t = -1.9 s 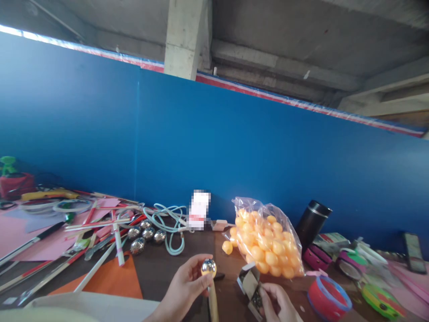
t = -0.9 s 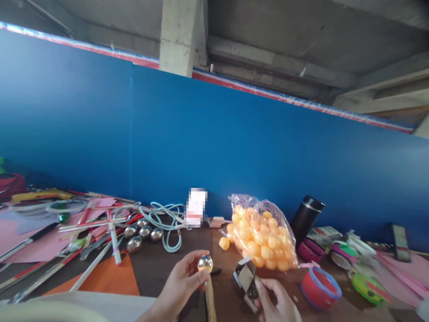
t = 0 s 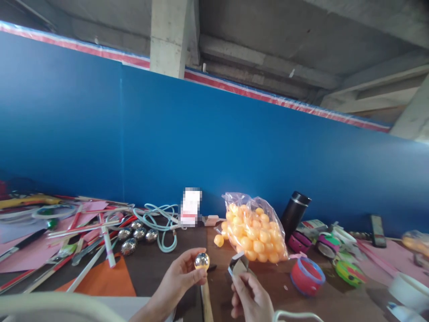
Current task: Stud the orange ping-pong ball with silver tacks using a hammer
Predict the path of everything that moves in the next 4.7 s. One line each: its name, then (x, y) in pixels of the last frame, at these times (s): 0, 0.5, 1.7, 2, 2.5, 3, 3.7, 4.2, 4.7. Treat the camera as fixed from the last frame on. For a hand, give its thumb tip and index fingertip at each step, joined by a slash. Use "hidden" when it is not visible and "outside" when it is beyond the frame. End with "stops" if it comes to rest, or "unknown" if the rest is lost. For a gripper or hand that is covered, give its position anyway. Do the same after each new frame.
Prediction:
left hand: (207, 268)/(206, 251) (201, 261)/(201, 246) (203, 260)/(203, 245) (204, 260)/(203, 244) (203, 261)/(203, 244) (205, 263)/(203, 245) stops
right hand: (235, 273)/(234, 286) (206, 251)/(204, 256) (209, 259)/(207, 265) (210, 258)/(209, 265) (211, 258)/(209, 265) stops

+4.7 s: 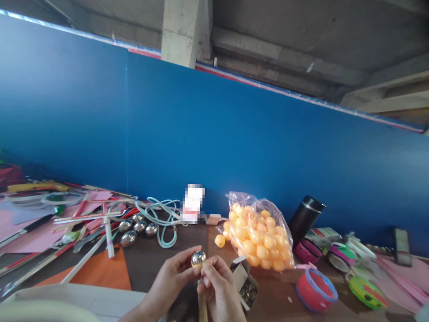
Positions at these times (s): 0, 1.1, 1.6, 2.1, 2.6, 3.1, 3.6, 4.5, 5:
left hand: (202, 267)/(202, 248) (201, 267)/(203, 248) (201, 267)/(204, 250) (199, 266)/(206, 248) (201, 265)/(205, 247) (196, 258)/(204, 247) (197, 260)/(203, 249) stops
right hand: (207, 261)/(207, 271) (211, 260)/(210, 268) (208, 261)/(209, 266) (209, 267)/(206, 249) (206, 269)/(204, 250) (206, 268)/(204, 251) (205, 268)/(203, 253) (203, 273)/(200, 253) (201, 277)/(204, 251)

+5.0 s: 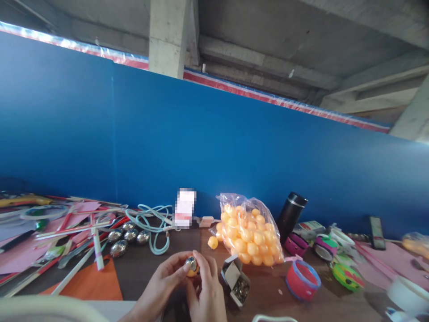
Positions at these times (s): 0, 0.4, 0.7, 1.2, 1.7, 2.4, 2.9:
left hand: (191, 263)/(198, 251) (194, 266)/(196, 260) (194, 265)/(196, 261) (196, 268)/(195, 262) (192, 264)/(197, 258) stops

